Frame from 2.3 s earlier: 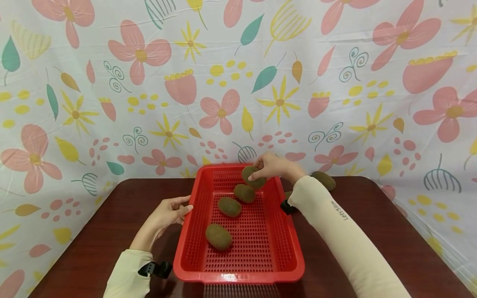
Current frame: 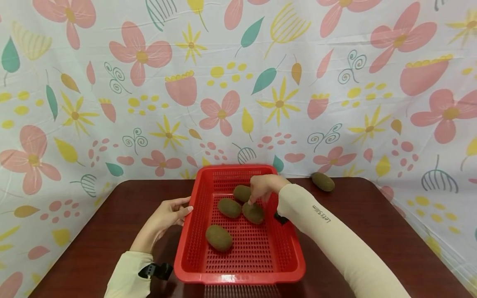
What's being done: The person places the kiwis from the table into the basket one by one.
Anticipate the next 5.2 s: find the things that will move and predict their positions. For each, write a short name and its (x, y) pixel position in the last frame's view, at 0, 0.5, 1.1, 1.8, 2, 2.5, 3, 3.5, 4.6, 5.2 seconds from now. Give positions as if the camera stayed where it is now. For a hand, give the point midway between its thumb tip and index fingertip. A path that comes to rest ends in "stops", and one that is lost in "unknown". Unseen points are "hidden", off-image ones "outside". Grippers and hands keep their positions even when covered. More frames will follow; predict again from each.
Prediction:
brown kiwi: (294, 199) (294, 199) (294, 199) (294, 199) (296, 202) (295, 202) (297, 202) (299, 203) (304, 189) (297, 175)
right hand: (259, 202) (266, 174) (291, 178) (294, 202) (295, 203) (295, 201) (297, 201) (302, 199) (310, 184) (303, 175)

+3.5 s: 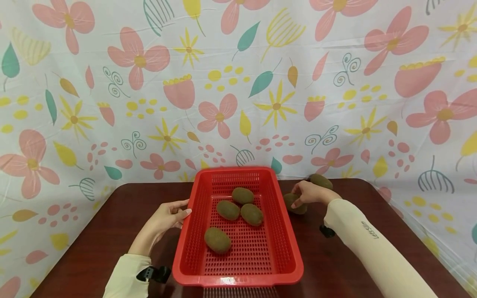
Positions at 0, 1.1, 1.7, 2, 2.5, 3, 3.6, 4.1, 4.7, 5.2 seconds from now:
brown kiwi: (296, 204) (301, 190) (292, 176) (283, 171) (262, 171) (244, 180) (234, 201) (233, 214) (233, 225) (231, 225)
right hand: (300, 201) (308, 185) (300, 176) (289, 169) (267, 168) (249, 177) (239, 200) (236, 213) (242, 219) (239, 220)

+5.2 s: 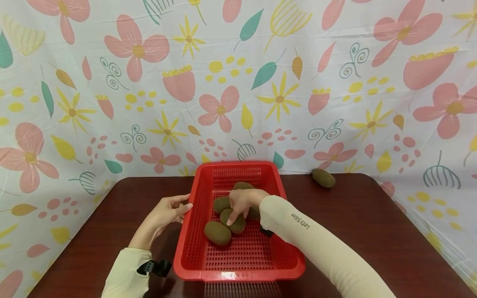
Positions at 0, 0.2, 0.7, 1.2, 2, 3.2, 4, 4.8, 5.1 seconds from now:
right hand: (241, 216) (240, 214) (241, 214) (240, 195) (289, 166) (327, 172) (329, 178) stops

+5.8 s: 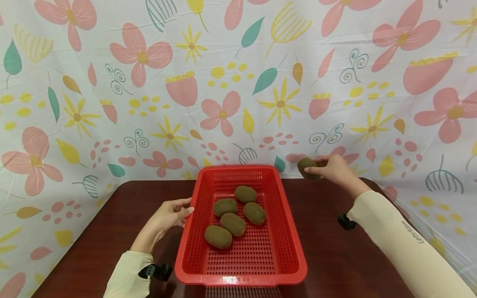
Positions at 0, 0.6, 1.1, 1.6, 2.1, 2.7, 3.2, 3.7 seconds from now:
brown kiwi: (309, 169) (282, 160) (259, 160) (240, 167) (231, 177) (226, 187) (223, 191) (223, 198)
right hand: (315, 166) (291, 156) (266, 157) (247, 164) (239, 175) (232, 184) (231, 188) (229, 196)

